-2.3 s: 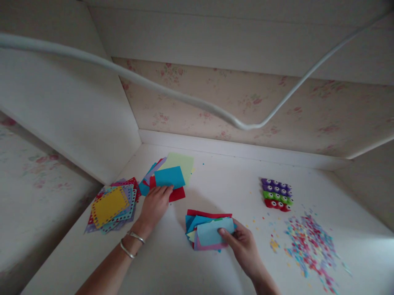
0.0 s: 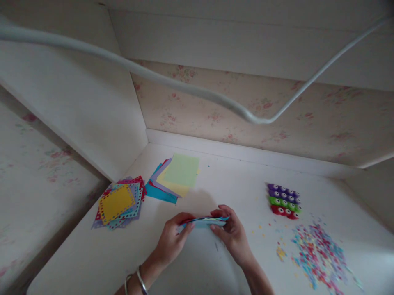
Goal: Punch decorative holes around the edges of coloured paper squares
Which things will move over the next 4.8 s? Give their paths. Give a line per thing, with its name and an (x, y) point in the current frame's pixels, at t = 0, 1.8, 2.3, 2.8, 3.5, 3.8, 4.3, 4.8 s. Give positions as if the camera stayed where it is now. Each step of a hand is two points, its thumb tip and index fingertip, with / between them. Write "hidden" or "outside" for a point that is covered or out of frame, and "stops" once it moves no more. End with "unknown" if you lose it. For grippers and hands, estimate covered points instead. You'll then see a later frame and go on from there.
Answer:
light blue paper square: (203, 224) (179, 176) (175, 177) stops
stack of small coloured paper squares: (203, 222) (174, 176) stops
set of purple, green and red craft punches: (284, 201) (284, 201) (286, 200) (284, 198) (239, 175) (227, 168) stops
small red craft punch: (293, 215) hidden (295, 215) (289, 211) (242, 185) (229, 177) (235, 179) (235, 179)
small red craft punch: (285, 212) hidden (286, 212) (282, 209) (237, 184) (224, 176) (228, 177) (228, 177)
left hand: (195, 223)/(197, 220) (179, 185)/(175, 173) (277, 226)/(260, 194) (286, 215)/(272, 186) (241, 187)/(235, 167) (229, 180)/(222, 160) (195, 189)/(197, 182) (169, 194)/(176, 190)
right hand: (213, 225)/(218, 207) (280, 208)/(278, 205) (305, 192)/(298, 188) unknown

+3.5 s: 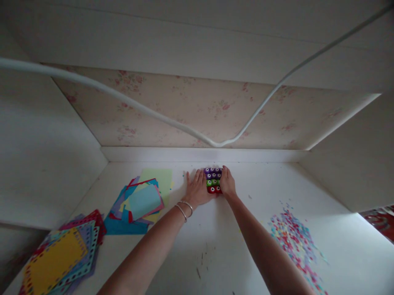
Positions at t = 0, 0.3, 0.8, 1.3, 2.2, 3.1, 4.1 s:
light blue paper square: (143, 201) (143, 201) (143, 201) (142, 205) (189, 232) (195, 236) (199, 246)
set of purple, green and red craft punches: (214, 180) (201, 175) stops
small red craft punch: (219, 189) (204, 184) (209, 186) (209, 186) (209, 186) (209, 186) (219, 240)
small red craft punch: (214, 189) (200, 184) stops
left hand: (217, 192)/(209, 172) (205, 188)/(196, 167) (168, 210)/(170, 200) (135, 226)/(146, 217) (177, 249)/(184, 240) (194, 259)/(199, 250) (193, 251)/(194, 240)
right hand: (225, 167)/(222, 166) (212, 163)/(209, 162) (228, 207)/(222, 216) (223, 253)/(221, 272) (222, 254)/(218, 269) (214, 194)/(210, 181) (223, 233)/(217, 228)

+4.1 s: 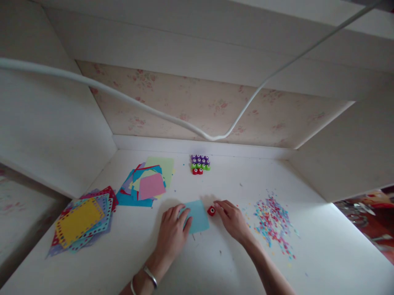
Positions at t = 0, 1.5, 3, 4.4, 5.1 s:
light blue paper square: (195, 216) (201, 227) (199, 233) (202, 235) (202, 234)
small red craft punch: (212, 211) (217, 216) (211, 218) (205, 217) (206, 216)
left hand: (190, 219)/(191, 212) (198, 221)/(195, 213) (197, 226)/(196, 213) (203, 246)/(204, 232) (204, 245)/(204, 231)
right hand: (215, 206)/(211, 205) (221, 210)/(214, 207) (212, 214)/(208, 214) (212, 216)/(208, 215) (210, 210)/(207, 213)

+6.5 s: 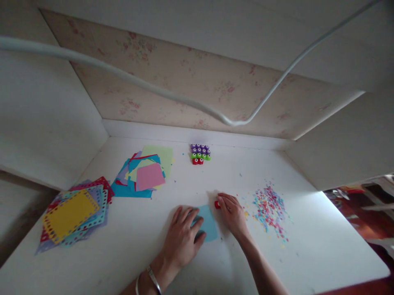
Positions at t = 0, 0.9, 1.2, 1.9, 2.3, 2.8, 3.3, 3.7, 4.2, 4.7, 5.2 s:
light blue paper square: (206, 224) (205, 224) (205, 224) (204, 225) (204, 227) (197, 213) (198, 216) (197, 217) (198, 219) (197, 221) (203, 227)
small red craft punch: (217, 204) (243, 185) stops
small red craft punch: (201, 161) (201, 161) (201, 161) (201, 162) (209, 175) (216, 201) (212, 200) (212, 202) (211, 202) (208, 207) (209, 212)
left hand: (205, 232)/(206, 220) (203, 232)/(206, 221) (203, 232)/(206, 221) (201, 231)/(202, 209) (197, 227)/(199, 213) (197, 213)/(190, 197) (196, 218)/(192, 198) (196, 219)/(192, 199) (196, 220)/(193, 199) (198, 222)/(194, 200) (203, 232)/(204, 217)
right hand: (220, 198)/(215, 198) (248, 188)/(241, 181) (244, 188)/(240, 179) (204, 165)/(198, 159) (212, 177)/(209, 174) (219, 205)/(217, 196) (214, 204)/(211, 196) (213, 206)/(210, 198) (213, 206)/(209, 198) (210, 210)/(205, 204) (213, 212)/(208, 206)

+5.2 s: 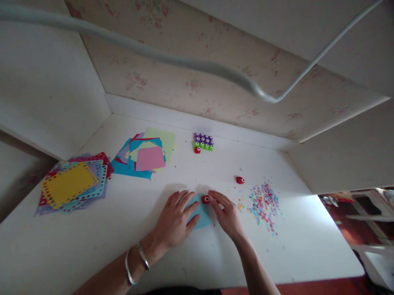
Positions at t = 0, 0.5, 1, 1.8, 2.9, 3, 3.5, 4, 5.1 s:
light blue paper square: (199, 211) (200, 211) (200, 210) (199, 210) (197, 225) (197, 228) (196, 227) (192, 231) (195, 226)
small red craft punch: (206, 199) (204, 198) (203, 197) (203, 196) (207, 208) (206, 208) (205, 204) (208, 200) (222, 212)
left hand: (198, 216)/(201, 203) (198, 220)/(202, 208) (198, 220)/(201, 208) (200, 219)/(201, 208) (197, 209)/(199, 197) (196, 208)/(198, 198) (195, 208)/(197, 205) (197, 208)/(197, 212) (196, 205)/(198, 203)
right hand: (210, 199)/(206, 194) (208, 198)/(203, 196) (210, 195)/(205, 193) (206, 195)/(201, 188) (210, 212)/(203, 207) (209, 213)/(202, 207) (206, 207)/(202, 202) (210, 203)/(206, 197) (220, 204)/(213, 198)

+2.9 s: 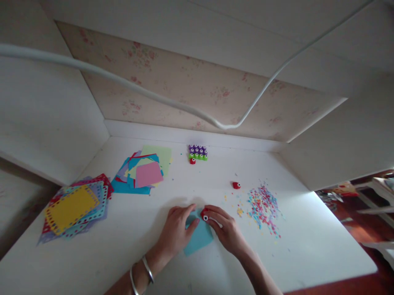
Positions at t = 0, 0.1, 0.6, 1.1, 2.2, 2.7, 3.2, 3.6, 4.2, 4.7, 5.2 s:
light blue paper square: (198, 235) (198, 238) (197, 237) (194, 242) (195, 236) (196, 236) (196, 235) (197, 230) (210, 247) (204, 247) (210, 247)
small red craft punch: (204, 215) (203, 215) (202, 211) (203, 207) (215, 216) (241, 196) (246, 185) stops
left hand: (197, 219)/(197, 206) (196, 218)/(197, 208) (195, 217)/(196, 214) (196, 218)/(197, 222) (194, 215)/(197, 213) (193, 215)/(195, 212) (195, 213)/(193, 217) (195, 209)/(193, 212) (206, 216)/(203, 218) stops
right hand: (209, 220)/(202, 215) (208, 221)/(201, 216) (205, 215)/(200, 211) (207, 210)/(204, 205) (217, 210)/(211, 206) (240, 198)/(238, 194) (247, 186)/(242, 185) (248, 186)/(244, 180) (209, 225)/(203, 219) (208, 218)/(203, 216) (206, 222)/(205, 223)

